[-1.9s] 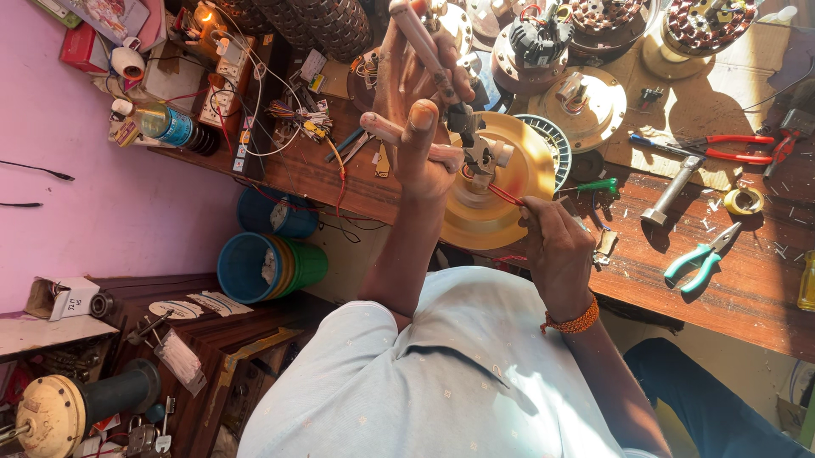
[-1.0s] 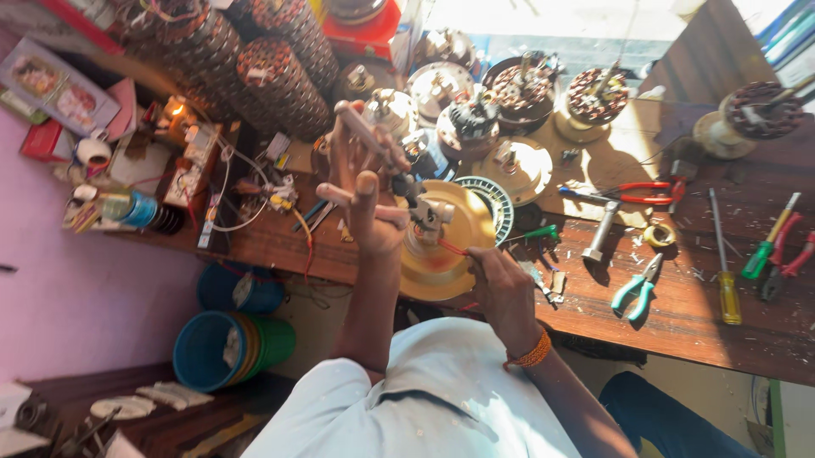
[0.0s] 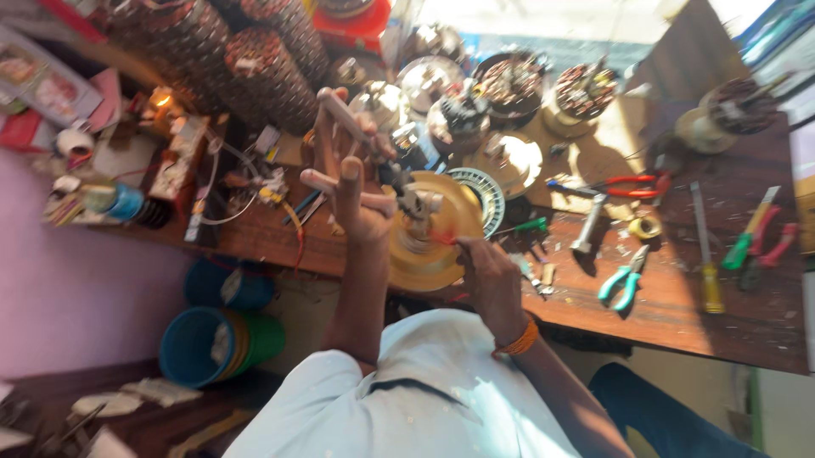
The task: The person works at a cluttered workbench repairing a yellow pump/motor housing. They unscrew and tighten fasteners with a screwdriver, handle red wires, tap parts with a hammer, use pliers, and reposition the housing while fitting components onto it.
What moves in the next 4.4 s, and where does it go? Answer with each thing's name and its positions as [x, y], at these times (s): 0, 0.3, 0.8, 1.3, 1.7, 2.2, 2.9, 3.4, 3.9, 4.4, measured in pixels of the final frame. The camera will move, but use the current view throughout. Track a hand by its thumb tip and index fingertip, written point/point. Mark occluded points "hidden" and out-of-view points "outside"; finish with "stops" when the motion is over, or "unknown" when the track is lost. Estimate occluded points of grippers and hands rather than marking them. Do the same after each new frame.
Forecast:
pink-handled pliers: [379, 168] [388, 175] [413, 158] [443, 147] [443, 156] [442, 161] [355, 238] [384, 253] [379, 215] [379, 215]
yellow motor housing: [424, 233] [432, 224] [451, 209] [469, 200] [476, 198] [497, 191] stops
red test wires: [441, 238] [438, 246] [554, 329] [578, 357] [574, 339] [580, 329] [621, 166] [631, 166] [627, 184] hidden
left hand: [350, 165]/[331, 93] [343, 179]/[331, 108] [389, 159]/[379, 106] [421, 153]/[414, 99] [436, 161]/[429, 117] [368, 153]/[410, 116] [301, 223]/[333, 216] [373, 219]/[353, 233] [323, 187]/[310, 188] [208, 129]/[202, 140]
right hand: [456, 258]/[458, 240] [455, 263]/[457, 251] [583, 292]/[577, 292] [626, 338]/[618, 338] [615, 317]/[607, 317] [611, 302]/[604, 306] [619, 167]/[607, 173] [635, 164]/[623, 168] [631, 187]/[626, 190] [593, 281]/[602, 284]

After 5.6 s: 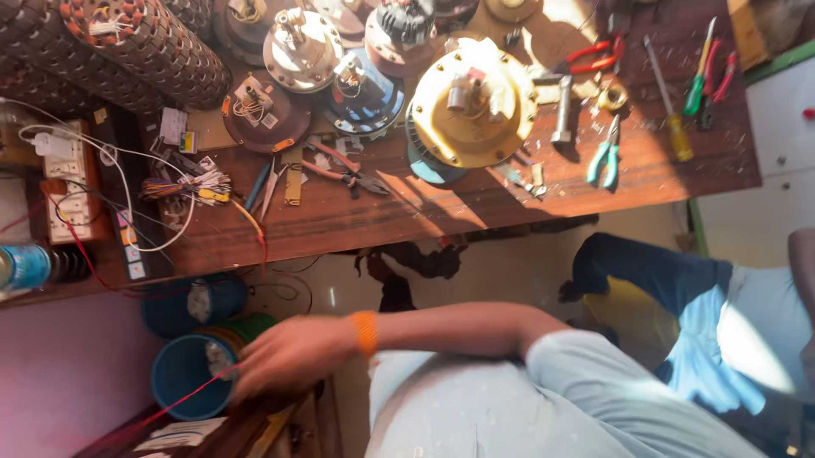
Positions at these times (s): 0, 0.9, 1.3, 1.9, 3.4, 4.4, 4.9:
red-handled paintbrush: [619, 25] [619, 25] [623, 16] [704, 52] outside [637, 27] outside
small metal part with wire: hidden hidden hidden [593, 2] [537, 150] [534, 139] [538, 141]
left hand: [196, 395]/[197, 387] [491, 229]/[489, 217] [586, 201]/[588, 196] [586, 25]/[586, 6] [530, 148]/[537, 154] [532, 141]/[539, 149] [537, 147]/[541, 153]
right hand: [273, 388]/[245, 394] [652, 163]/[639, 164] [609, 33]/[623, 18] [710, 79]/[707, 74] [611, 20]/[605, 11] [671, 39]/[657, 37] outside

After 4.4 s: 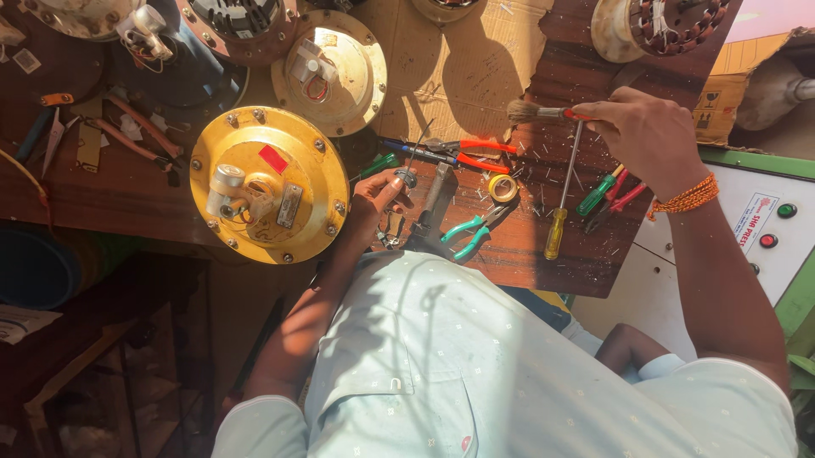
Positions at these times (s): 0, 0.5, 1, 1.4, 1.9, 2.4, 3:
red-handled paintbrush: [548, 112] [577, 15] outside [514, 15] [420, 120] stops
small metal part with wire: [406, 177] [410, 181] [427, 180] [421, 179] [412, 184] [408, 181] [363, 199]
copper-wound stator on cream base: [660, 24] [660, 24] [660, 24] [660, 24] [660, 24] [658, 1] [452, 59]
left hand: [401, 180]/[409, 190] [405, 189]/[410, 194] [421, 189]/[424, 197] [422, 186]/[423, 191] [415, 191]/[417, 196] [412, 188]/[414, 193] [366, 188]/[365, 184]
right hand: [590, 130]/[580, 117] [596, 1]/outside outside outside [517, 104]/[506, 99] outside [466, 45]/[475, 25]

